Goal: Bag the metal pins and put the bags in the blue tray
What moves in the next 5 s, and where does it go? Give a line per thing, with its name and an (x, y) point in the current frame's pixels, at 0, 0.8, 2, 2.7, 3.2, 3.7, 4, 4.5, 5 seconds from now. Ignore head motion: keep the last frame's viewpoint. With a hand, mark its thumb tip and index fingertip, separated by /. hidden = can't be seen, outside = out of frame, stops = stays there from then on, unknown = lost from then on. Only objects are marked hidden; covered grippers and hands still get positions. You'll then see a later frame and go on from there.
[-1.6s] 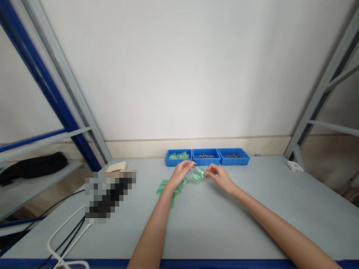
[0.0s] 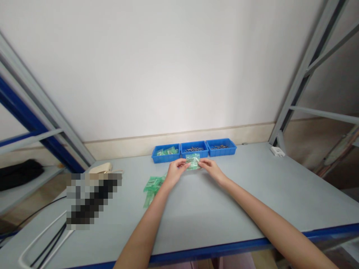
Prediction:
small green bag of pins: (193, 161) (160, 151) hidden hidden hidden hidden hidden hidden hidden
small green bag of pins: hidden (170, 178) (186, 176) (193, 168) (195, 165) (195, 165) (190, 159) (171, 151) (171, 151)
left hand: (190, 165)/(189, 163) (138, 160)/(137, 158) (164, 158)/(166, 157) (190, 163)/(190, 162) (191, 166)/(192, 164) (192, 167)/(191, 164) (188, 163)/(187, 165) (147, 159)/(149, 157) (142, 160)/(144, 158)
right hand: (198, 164)/(197, 165) (162, 151)/(163, 151) (185, 178)/(179, 176) (195, 170)/(196, 166) (197, 166)/(198, 165) (196, 168)/(197, 167) (194, 161)/(193, 165) (173, 150)/(175, 152) (167, 165)/(164, 159)

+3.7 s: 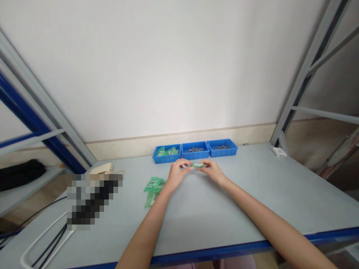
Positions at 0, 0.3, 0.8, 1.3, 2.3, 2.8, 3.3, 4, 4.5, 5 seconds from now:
small green bag of pins: (196, 166) (191, 159) (172, 151) stops
small green bag of pins: hidden hidden hidden hidden (191, 164) (193, 163) (183, 158) (160, 152) stops
small green bag of pins: hidden hidden hidden hidden hidden hidden hidden (162, 189) (163, 190) (190, 169)
left hand: (193, 167)/(192, 165) (189, 163)/(188, 165) (148, 159)/(151, 157) (143, 160)/(146, 158) (190, 166)/(191, 165) (190, 165)/(190, 163) (178, 157)/(177, 156) (142, 161)/(142, 159) (142, 162)/(144, 159) (177, 158)/(181, 161)
right hand: (198, 169)/(198, 167) (195, 161)/(194, 165) (174, 151)/(176, 153) (168, 165)/(165, 160) (195, 166)/(194, 164) (196, 165)/(195, 163) (183, 159)/(185, 158) (161, 154)/(166, 153) (163, 188)/(151, 184) (190, 173)/(187, 168)

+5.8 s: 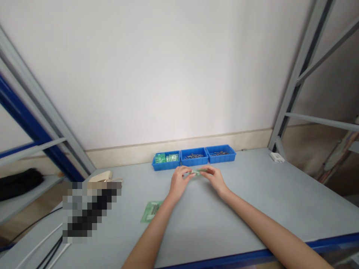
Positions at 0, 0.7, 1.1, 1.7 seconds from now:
small green bag of pins: (195, 173) (175, 158) (171, 158) (170, 159)
small green bag of pins: (151, 211) (151, 211) (151, 211) (149, 222)
left hand: (193, 174)/(194, 173) (170, 163)/(169, 162) (142, 165)/(141, 166) (137, 170)/(137, 168)
right hand: (200, 171)/(199, 171) (178, 155)/(178, 156) (174, 158)/(174, 156) (164, 220)/(150, 220)

